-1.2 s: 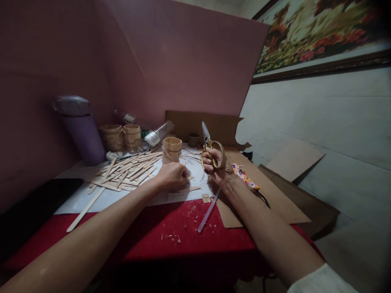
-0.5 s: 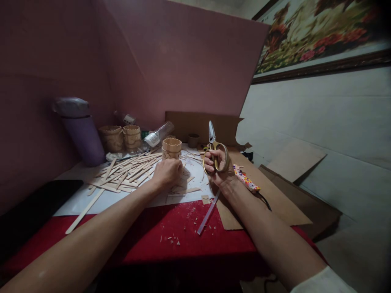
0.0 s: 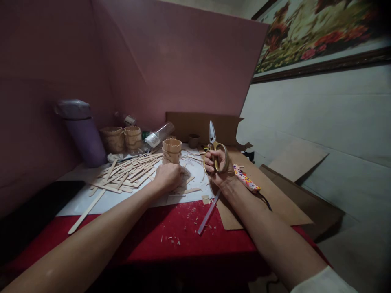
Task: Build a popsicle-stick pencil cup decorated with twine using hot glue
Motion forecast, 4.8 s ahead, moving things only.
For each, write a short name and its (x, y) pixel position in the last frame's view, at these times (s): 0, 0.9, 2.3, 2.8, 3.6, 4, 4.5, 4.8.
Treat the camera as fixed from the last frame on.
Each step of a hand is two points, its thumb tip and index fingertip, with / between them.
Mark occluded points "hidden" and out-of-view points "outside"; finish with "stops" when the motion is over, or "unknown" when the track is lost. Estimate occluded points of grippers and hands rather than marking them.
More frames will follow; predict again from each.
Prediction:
gold-handled scissors: (214, 150) (214, 150) (208, 148) (189, 160) (189, 163) stops
small pointed popsicle-stick piece: hidden hidden (185, 147) (171, 132) (177, 136) (178, 137) (179, 138) (181, 139)
left hand: (180, 173)/(183, 175) (182, 172)/(185, 173) (189, 152)/(186, 154) (176, 139)/(170, 140) (183, 142)/(173, 146) (185, 141)/(176, 150) stops
right hand: (210, 151)/(213, 151) (210, 150)/(215, 152) (212, 146)/(205, 149) (180, 169)/(182, 160) (182, 167)/(180, 164) (179, 168)/(183, 167) (174, 171)/(183, 168) (178, 168)/(181, 164)

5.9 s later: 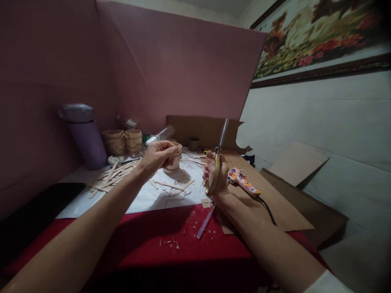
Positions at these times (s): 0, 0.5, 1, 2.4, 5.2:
gold-handled scissors: (217, 158) (216, 159) (217, 158) (190, 167) hidden
popsicle-stick cup with twine: (172, 159) (172, 159) (172, 159) (172, 159) (171, 147)
left hand: (185, 147)/(176, 155) (188, 176)/(190, 182) (190, 179)/(192, 182) (181, 143)/(174, 148) (166, 153)/(175, 144)
right hand: (205, 150)/(209, 158) (207, 149)/(210, 158) (208, 149)/(211, 157) (183, 166)/(180, 168) unknown

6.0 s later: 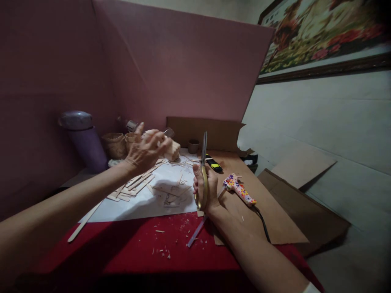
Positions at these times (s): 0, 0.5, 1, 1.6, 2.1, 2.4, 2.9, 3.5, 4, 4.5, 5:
gold-handled scissors: hidden (205, 168) (203, 166) (192, 164) (195, 166) (197, 167) (195, 171) (190, 172) (196, 171) (195, 169) (189, 182)
popsicle-stick cup with twine: (166, 147) (153, 144) (175, 161) stops
small pointed popsicle-stick piece: hidden hidden hidden hidden hidden hidden (167, 165) (170, 167) (174, 173) (170, 169) (167, 166)
left hand: (163, 148)/(170, 140) (164, 153)/(151, 139) (175, 165)/(170, 150) (163, 160)/(165, 164) (164, 160)/(165, 162) (161, 151)/(162, 152) (170, 167)/(169, 165) (172, 168)/(170, 168) (176, 175)/(171, 177) (175, 171)/(168, 173) (172, 168)/(167, 171)

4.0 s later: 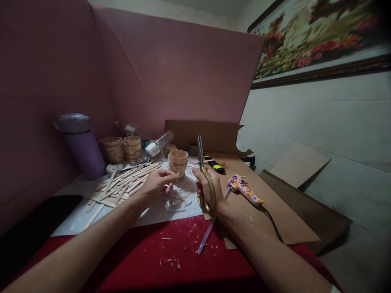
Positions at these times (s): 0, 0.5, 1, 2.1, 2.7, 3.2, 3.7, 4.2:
gold-handled scissors: (203, 171) (200, 170) (194, 184) (195, 189) stops
small pointed popsicle-stick piece: (178, 175) (173, 171) (171, 168) (175, 172) (172, 173) (173, 173) (174, 173) (171, 171)
left hand: (180, 178)/(175, 180) (179, 173)/(172, 176) (176, 171)/(170, 173) (177, 173)/(173, 177) (178, 174)/(172, 176) (176, 174)/(169, 176) (176, 174)/(173, 172) (169, 168)/(170, 170)
right hand: (192, 168)/(195, 173) (195, 175)/(196, 173) (195, 183)/(194, 182) (187, 155)/(190, 161) (186, 157)/(188, 161) stops

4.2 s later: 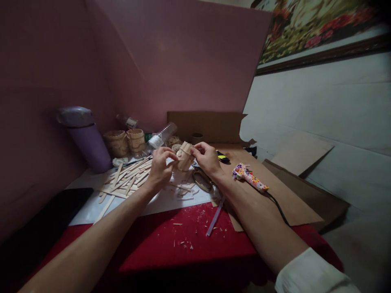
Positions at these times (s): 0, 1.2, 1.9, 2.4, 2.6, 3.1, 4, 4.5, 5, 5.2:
gold-handled scissors: (202, 178) (206, 157) (189, 168) (187, 168) (188, 169) (189, 169) (188, 170) (188, 172) stops
popsicle-stick cup with twine: (185, 157) (177, 151) stops
small pointed popsicle-stick piece: (177, 161) (176, 155) (173, 147) (174, 149) stops
left hand: (175, 159)/(176, 161) (178, 155)/(173, 154) (177, 149)/(172, 153) (177, 149)/(174, 155) (177, 149)/(175, 157) (178, 149)/(173, 157) (179, 149)/(173, 158) (180, 150)/(174, 159) stops
right hand: (190, 148)/(192, 151) (196, 159)/(201, 157) (188, 170)/(188, 179) (189, 172)/(188, 182) (190, 172)/(185, 181) (193, 168)/(181, 174) (193, 169)/(180, 176) (185, 173)/(180, 175) (175, 180)/(179, 176) (174, 182)/(179, 178)

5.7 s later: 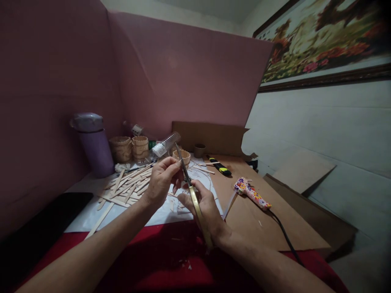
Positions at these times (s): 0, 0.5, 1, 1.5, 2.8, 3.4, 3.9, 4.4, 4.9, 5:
gold-handled scissors: (191, 188) (192, 186) (200, 183) (212, 177) (221, 172) (218, 173) stops
small pointed popsicle-stick piece: (181, 163) (182, 163) (183, 161) (195, 178) (196, 180) (195, 180) (195, 181) (196, 180) (208, 263) (208, 263)
left hand: (186, 162)/(179, 171) (186, 163)/(180, 171) (186, 162)/(181, 169) (197, 176)/(195, 185) (198, 177)/(190, 184) (197, 178)/(190, 184) (199, 179)/(191, 186) (199, 179)/(191, 187) (203, 184)/(195, 192) (206, 190)/(196, 195)
right hand: (176, 193)/(182, 190) (179, 190)/(184, 187) (186, 183)/(190, 183) (194, 181)/(201, 172) (201, 174)/(210, 168) (199, 173)/(207, 170) (198, 178)/(207, 170) stops

